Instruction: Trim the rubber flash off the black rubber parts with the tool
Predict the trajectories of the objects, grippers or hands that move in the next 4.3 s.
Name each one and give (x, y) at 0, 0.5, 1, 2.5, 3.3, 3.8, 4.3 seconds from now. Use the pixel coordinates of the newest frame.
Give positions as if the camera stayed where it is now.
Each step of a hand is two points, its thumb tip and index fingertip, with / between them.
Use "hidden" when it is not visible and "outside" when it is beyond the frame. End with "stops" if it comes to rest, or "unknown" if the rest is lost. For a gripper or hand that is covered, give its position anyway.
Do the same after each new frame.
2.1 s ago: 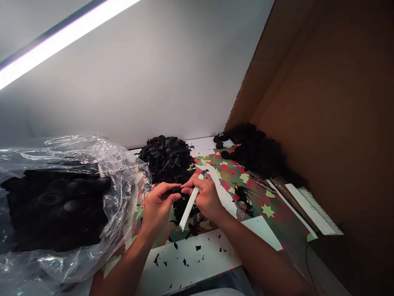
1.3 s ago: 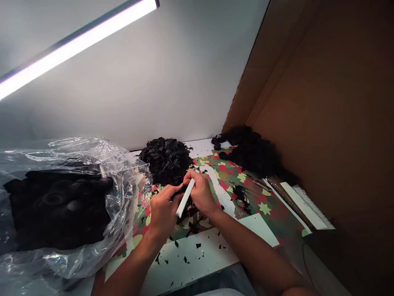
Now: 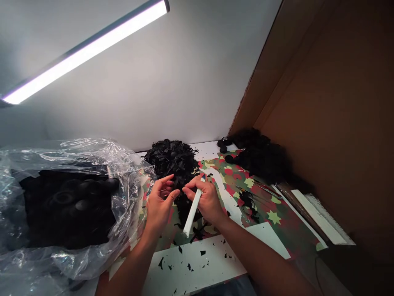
white flat trimming tool: (194, 207) (194, 211) (189, 205) (218, 201) (207, 212) (211, 204) (209, 213)
small black rubber part: (180, 189) (176, 188) (177, 195) (182, 195) (183, 195) (177, 198) (178, 199)
left hand: (180, 189)/(176, 178) (181, 194)/(176, 185) (183, 199)/(183, 186) (181, 196)/(181, 192) (182, 198)/(182, 196) (183, 199)/(183, 196) (184, 201)/(184, 199)
right hand: (184, 187)/(185, 192) (183, 194)/(182, 193) (178, 193)/(179, 197) (189, 192)/(188, 191) (190, 189)/(186, 191) (184, 198)/(186, 203) (185, 198)/(183, 203)

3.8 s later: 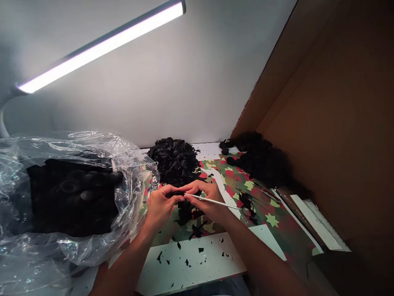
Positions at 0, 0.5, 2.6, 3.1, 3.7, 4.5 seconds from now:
white flat trimming tool: (212, 201) (210, 211) (258, 215) (225, 204) (227, 165) (230, 181)
left hand: (185, 196)/(184, 194) (185, 198)/(185, 196) (186, 232)/(199, 217) (184, 173)/(191, 171) (198, 170)/(203, 166) (223, 177)/(223, 170)
right hand: (186, 195)/(187, 200) (187, 195)/(185, 200) (248, 202)/(246, 193) (221, 187)/(216, 186) (227, 154)/(227, 152) (225, 177)/(223, 167)

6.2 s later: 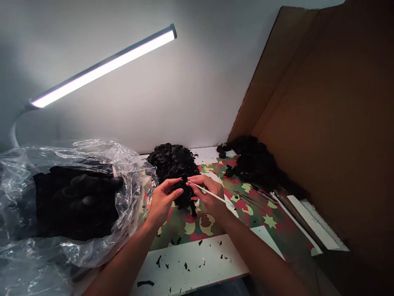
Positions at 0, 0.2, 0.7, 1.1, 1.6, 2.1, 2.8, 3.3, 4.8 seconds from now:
white flat trimming tool: (211, 194) (207, 202) (200, 212) (216, 190) (222, 195) (194, 207) (201, 188) (184, 219) (205, 190)
round black rubber part: (182, 185) (180, 187) (180, 189) (176, 186) (184, 187) (180, 192) (180, 193) (178, 196) (183, 191)
left hand: (183, 189)/(181, 180) (184, 191)/(181, 183) (184, 193)/(180, 187) (179, 189)/(176, 176) (182, 192)/(180, 182) (183, 196)/(184, 187) (181, 195)/(180, 189) (181, 198)/(183, 192) (184, 197)/(182, 187)
right hand: (192, 184)/(189, 184) (189, 191)/(189, 194) (191, 189)/(186, 192) (199, 182)/(199, 185) (199, 185)/(199, 191) (187, 189)/(184, 189) (198, 180)/(194, 181) (186, 193)/(182, 198) (187, 187)/(187, 195)

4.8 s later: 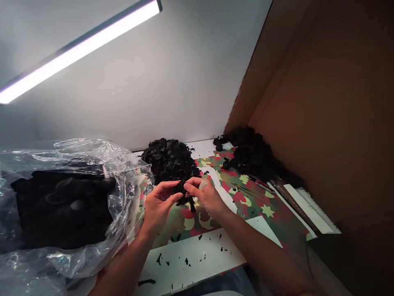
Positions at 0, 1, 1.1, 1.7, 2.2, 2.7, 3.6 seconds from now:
white flat trimming tool: (203, 186) (216, 192) (212, 196) (201, 212) (210, 179) (215, 191) (204, 213)
round black rubber part: (180, 188) (176, 184) (175, 185) (173, 188) (177, 190) (181, 190) (174, 196)
left hand: (182, 194)/(178, 184) (169, 184)/(172, 174) (170, 184)/(170, 172) (175, 188)/(171, 185) (173, 189)/(172, 187) (180, 193)/(178, 187) (178, 195)/(179, 196)
right hand: (184, 184)/(184, 192) (196, 181)/(186, 181) (188, 187)/(184, 186) (182, 194)/(180, 200) (203, 176)/(205, 181) (192, 184)/(196, 191) (182, 198)/(178, 199)

